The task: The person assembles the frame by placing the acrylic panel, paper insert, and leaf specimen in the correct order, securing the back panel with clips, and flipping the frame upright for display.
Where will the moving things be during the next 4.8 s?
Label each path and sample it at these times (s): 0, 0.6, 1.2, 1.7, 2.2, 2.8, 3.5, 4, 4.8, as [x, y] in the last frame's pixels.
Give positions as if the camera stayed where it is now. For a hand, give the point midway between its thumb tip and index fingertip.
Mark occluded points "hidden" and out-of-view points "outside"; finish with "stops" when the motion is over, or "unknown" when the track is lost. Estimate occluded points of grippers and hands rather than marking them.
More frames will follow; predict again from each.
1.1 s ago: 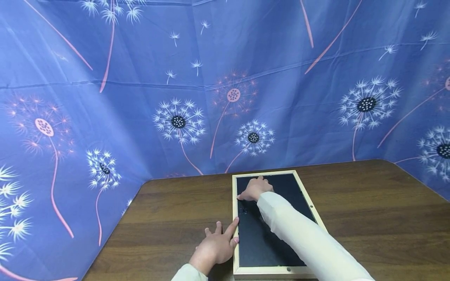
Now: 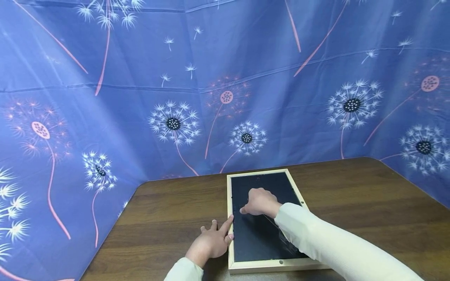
left hand: [236, 229] [236, 229] [236, 229] [237, 229] [237, 229] [236, 229] [235, 225] [232, 208] [239, 215]
right hand: [250, 214] [247, 223] [245, 227] [246, 225] [249, 218] [249, 218] [264, 206] [295, 189] [300, 199]

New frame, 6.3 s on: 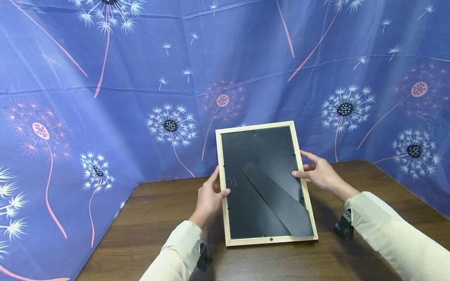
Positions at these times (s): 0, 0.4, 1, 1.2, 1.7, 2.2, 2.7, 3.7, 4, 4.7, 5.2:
wooden picture frame with leaves: [264, 183] [261, 173] [258, 167] [259, 168] [259, 169] [260, 169] [259, 166] [258, 162] stops
left hand: [228, 179] [225, 172] [222, 169] [222, 170] [214, 142] [221, 133] [222, 133] [223, 135] [223, 136] [223, 137] [225, 139]
right hand: [301, 163] [301, 153] [301, 151] [302, 153] [305, 156] [306, 157] [302, 155] [305, 168] [292, 185] [286, 193] [289, 202]

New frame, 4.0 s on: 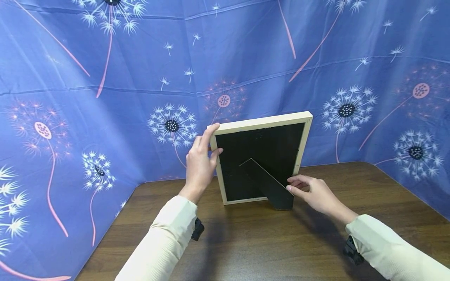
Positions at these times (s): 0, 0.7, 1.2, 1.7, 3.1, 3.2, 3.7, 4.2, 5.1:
wooden picture frame with leaves: [259, 162] [260, 161] [261, 161] [265, 160] [268, 163] stops
left hand: [224, 136] [224, 137] [226, 139] [231, 142] [233, 157] [233, 157] [221, 159] [219, 154] [228, 164]
right hand: [293, 186] [287, 194] [290, 202] [290, 212] [286, 227] [286, 227] [307, 196] [335, 157] [332, 140]

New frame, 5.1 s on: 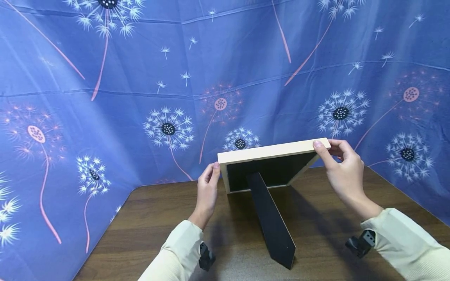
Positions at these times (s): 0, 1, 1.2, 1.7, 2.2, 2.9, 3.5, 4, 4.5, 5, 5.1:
wooden picture frame with leaves: [267, 165] [272, 167] [272, 167] [273, 168] [279, 172] [281, 173] [284, 175] [284, 175] [283, 178] stops
left hand: [225, 166] [233, 173] [233, 178] [240, 184] [257, 196] [254, 205] [268, 216] [268, 217] [277, 221] [282, 221] [282, 221]
right hand: [327, 142] [323, 139] [312, 145] [316, 143] [324, 137] [311, 147] [325, 140] [313, 159] [321, 156] stops

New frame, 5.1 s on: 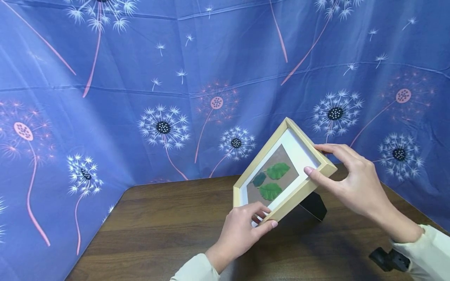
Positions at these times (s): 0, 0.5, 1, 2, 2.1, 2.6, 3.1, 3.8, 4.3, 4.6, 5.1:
wooden picture frame with leaves: [278, 179] [275, 186] [272, 191] [271, 192] [271, 192] [272, 192] [271, 191] [270, 190] [271, 187] [270, 186] [266, 184]
left hand: [278, 220] [250, 198] [229, 186] [231, 188] [230, 190] [228, 197] [228, 186] [232, 184] [232, 190] [231, 193] [230, 195]
right hand: [316, 158] [323, 151] [324, 147] [326, 153] [326, 151] [323, 144] [334, 148] [326, 165] [320, 158] [316, 156] [310, 157]

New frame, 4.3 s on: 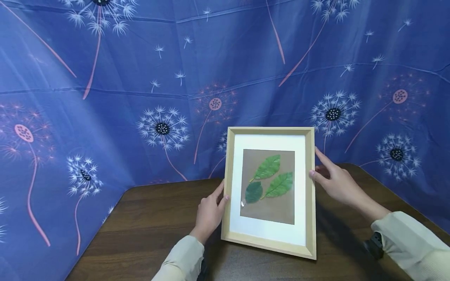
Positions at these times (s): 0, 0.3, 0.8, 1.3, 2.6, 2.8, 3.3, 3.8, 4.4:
wooden picture frame with leaves: [269, 187] [268, 186] [264, 184] [264, 183] [259, 181] [260, 181] [258, 180] stops
left hand: [230, 190] [230, 193] [228, 195] [227, 195] [224, 194] [224, 194] [222, 193] stops
right hand: [317, 158] [313, 156] [307, 158] [307, 169] [302, 167] [302, 166] [300, 165] stops

